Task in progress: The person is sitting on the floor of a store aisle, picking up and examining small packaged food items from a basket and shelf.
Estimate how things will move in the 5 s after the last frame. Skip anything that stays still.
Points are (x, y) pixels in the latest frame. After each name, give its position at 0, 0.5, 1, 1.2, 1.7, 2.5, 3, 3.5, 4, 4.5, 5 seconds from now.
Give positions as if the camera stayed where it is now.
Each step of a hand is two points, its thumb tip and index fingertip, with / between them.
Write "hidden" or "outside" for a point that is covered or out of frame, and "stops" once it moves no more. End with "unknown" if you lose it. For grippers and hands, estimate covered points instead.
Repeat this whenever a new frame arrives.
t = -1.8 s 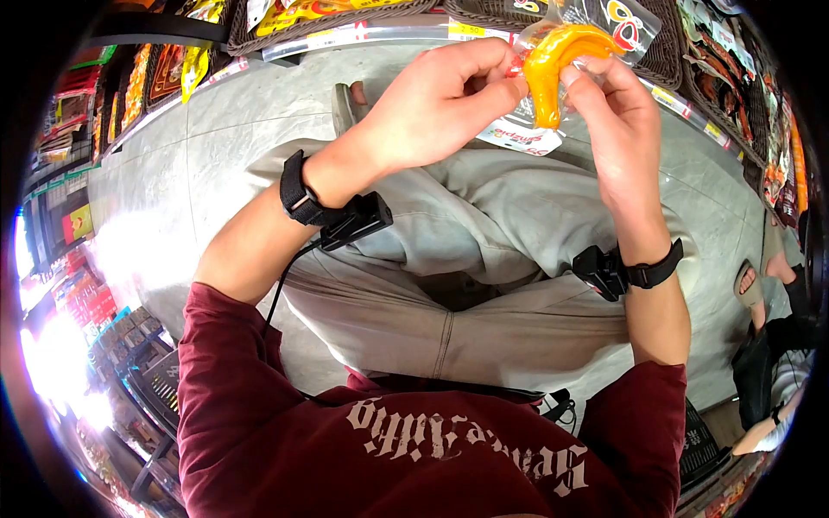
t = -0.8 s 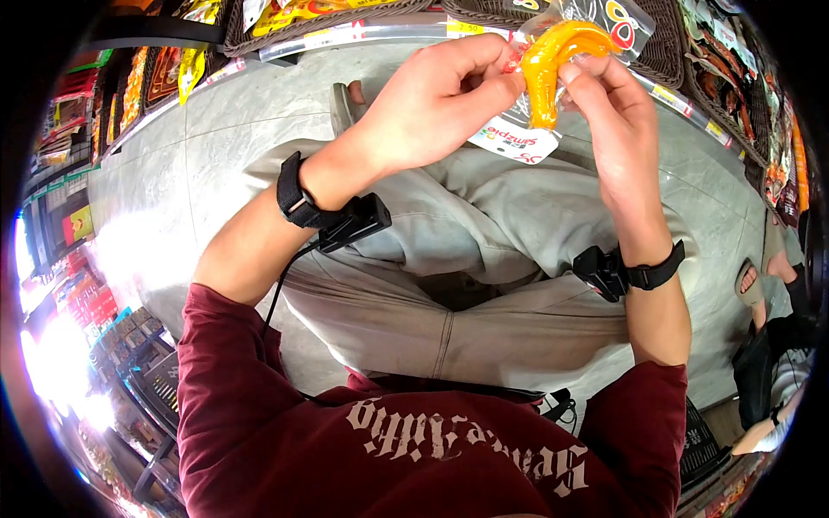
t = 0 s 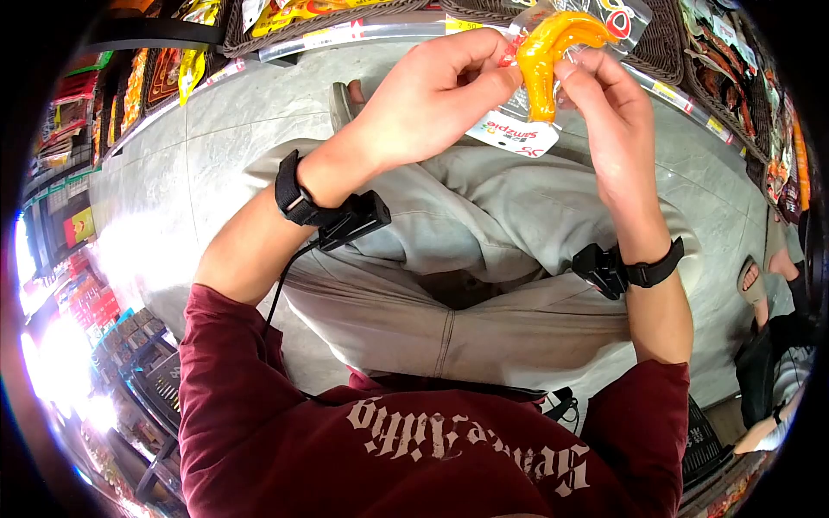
clear vacuum pack with orange chicken snack: (548, 66) (547, 66) (542, 47) (543, 48) (527, 30) (493, 36) (520, 67) (521, 69) (517, 76) (521, 98) (527, 103)
left hand: (508, 83)/(502, 91) (509, 85)/(505, 91) (502, 65)/(503, 70) (505, 67)/(506, 70) (499, 96)/(494, 82) (519, 80)/(528, 67) (517, 99)/(537, 83) (516, 103)/(535, 92) (513, 88)/(528, 79) (517, 90)/(528, 109) (525, 105)/(530, 116)
right hand: (558, 69)/(550, 62) (557, 70)/(548, 64) (542, 84)/(534, 71) (541, 82)/(542, 71) (534, 82)/(545, 72) (532, 93)/(528, 71) (543, 88)/(531, 48) (531, 100)/(515, 60) (529, 103)/(514, 60) (542, 99)/(532, 72) (552, 86)/(528, 73)

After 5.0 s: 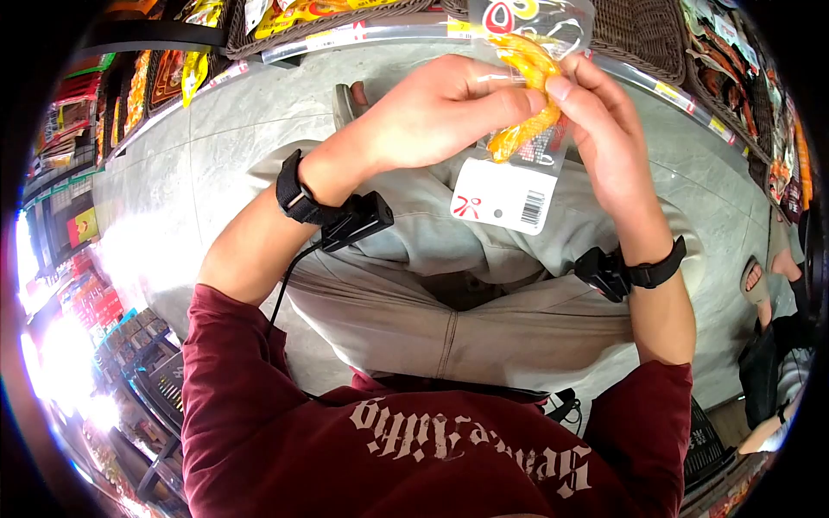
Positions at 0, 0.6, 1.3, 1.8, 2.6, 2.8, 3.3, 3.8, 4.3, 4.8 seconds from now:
clear vacuum pack with orange chicken snack: (528, 104) (545, 104) (540, 108) (529, 94) (538, 47) (542, 44) (544, 51) (532, 58) (532, 57) (522, 56)
left hand: (526, 105)/(531, 117) (516, 69)/(525, 72) (505, 73)/(509, 77) (489, 101)/(491, 107) (491, 119)/(491, 113) (496, 134)/(497, 125) (510, 133)/(508, 118) (510, 83)/(510, 77) (515, 82)/(519, 82) (512, 85)/(516, 82)
right hand: (553, 87)/(530, 74) (558, 78)/(536, 67) (551, 86)/(530, 73) (548, 80)/(529, 64) (538, 83)/(535, 59) (544, 82)/(535, 50) (548, 76)/(538, 59) (539, 83)/(529, 65) (541, 84)/(530, 67) (535, 88)/(526, 72)

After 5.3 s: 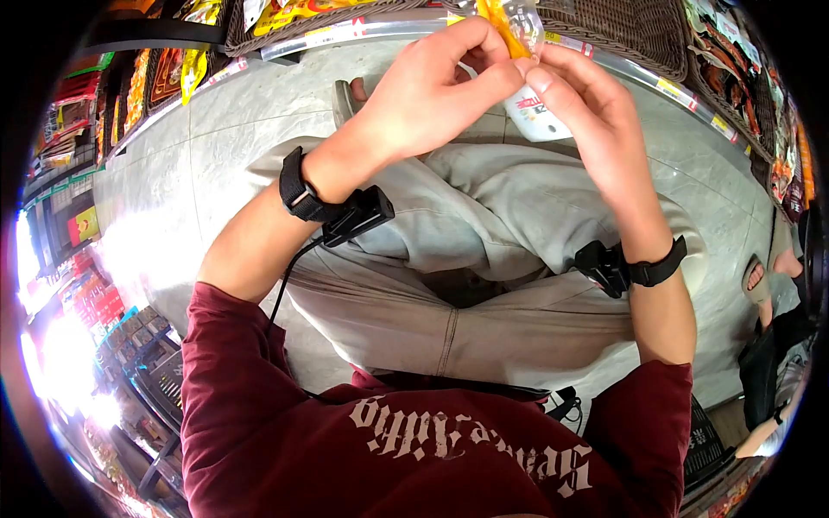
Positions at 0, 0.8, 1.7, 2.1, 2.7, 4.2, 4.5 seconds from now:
clear vacuum pack with orange chicken snack: (516, 39) (526, 37) (540, 43) stops
left hand: (506, 80)/(505, 72) (497, 106)/(482, 89) (504, 134)/(497, 123) (505, 140)/(499, 122) (508, 137)/(498, 125) (506, 138)/(498, 133) (503, 141)/(495, 135)
right hand: (531, 83)/(525, 54) (537, 85)/(529, 54) (544, 76)/(541, 76) (543, 80)/(543, 83) (549, 76)/(546, 73) (537, 80)/(531, 57) (537, 85)/(531, 60)

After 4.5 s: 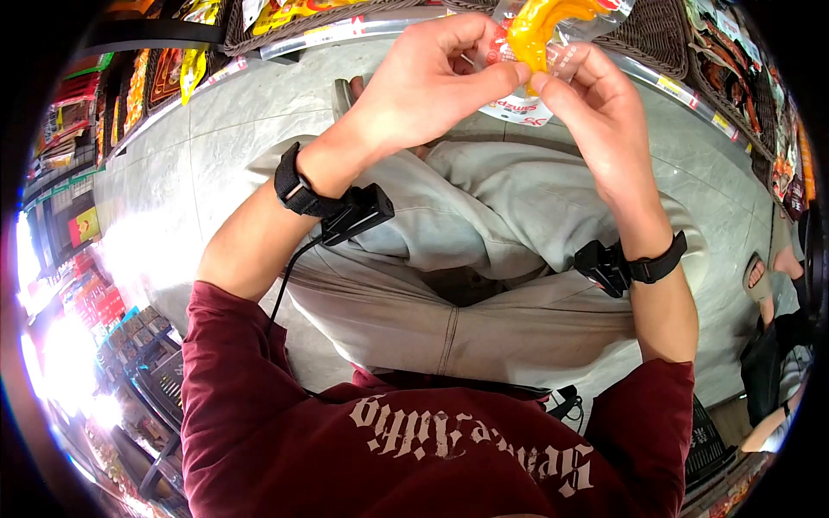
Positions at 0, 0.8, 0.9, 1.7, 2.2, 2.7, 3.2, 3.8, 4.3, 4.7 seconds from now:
clear vacuum pack with orange chicken snack: (540, 40) (541, 48) (542, 48) (538, 40) (533, 28) (525, 25) (527, 26) (523, 24) (539, 39) (547, 54)
left hand: (503, 138)/(494, 132) (510, 140)/(498, 135) (511, 142)/(499, 138) (514, 73)/(513, 63) (507, 79)/(515, 48) (513, 71)/(512, 43) (505, 69)/(506, 53) (516, 75)/(511, 56) (513, 89)/(518, 64) (513, 72)/(517, 68)
right hand: (536, 82)/(530, 57) (551, 76)/(556, 40) (550, 76)/(555, 39) (538, 86)/(553, 32) (541, 119)/(563, 43) (537, 145)/(577, 37) (545, 131)/(578, 43) (551, 74)/(565, 27) (547, 71)/(564, 29) (563, 69)/(597, 30)

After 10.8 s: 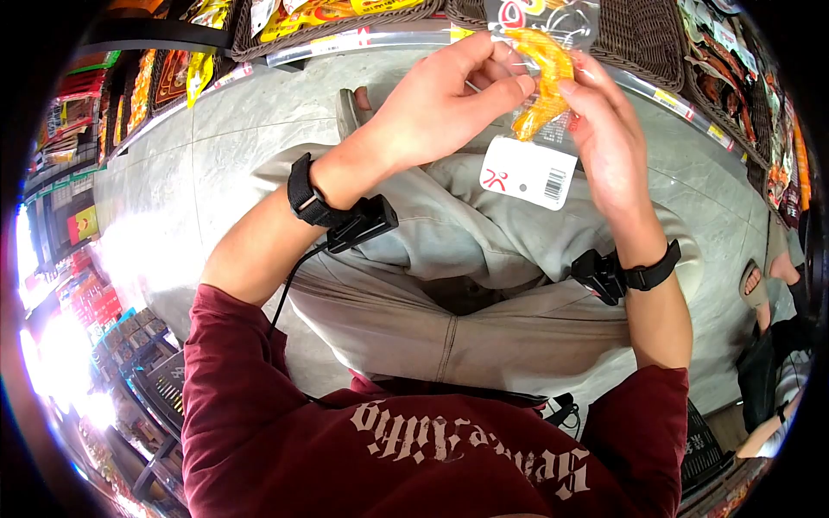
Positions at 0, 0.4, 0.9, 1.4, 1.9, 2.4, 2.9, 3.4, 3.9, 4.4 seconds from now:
clear vacuum pack with orange chicken snack: (540, 91) (526, 93) stops
left hand: (515, 89)/(515, 80) (517, 86)/(518, 72) (514, 85)/(517, 73) (513, 71)/(521, 71) (509, 66)/(520, 72) (500, 65)/(510, 73) (511, 71)/(512, 74) stops

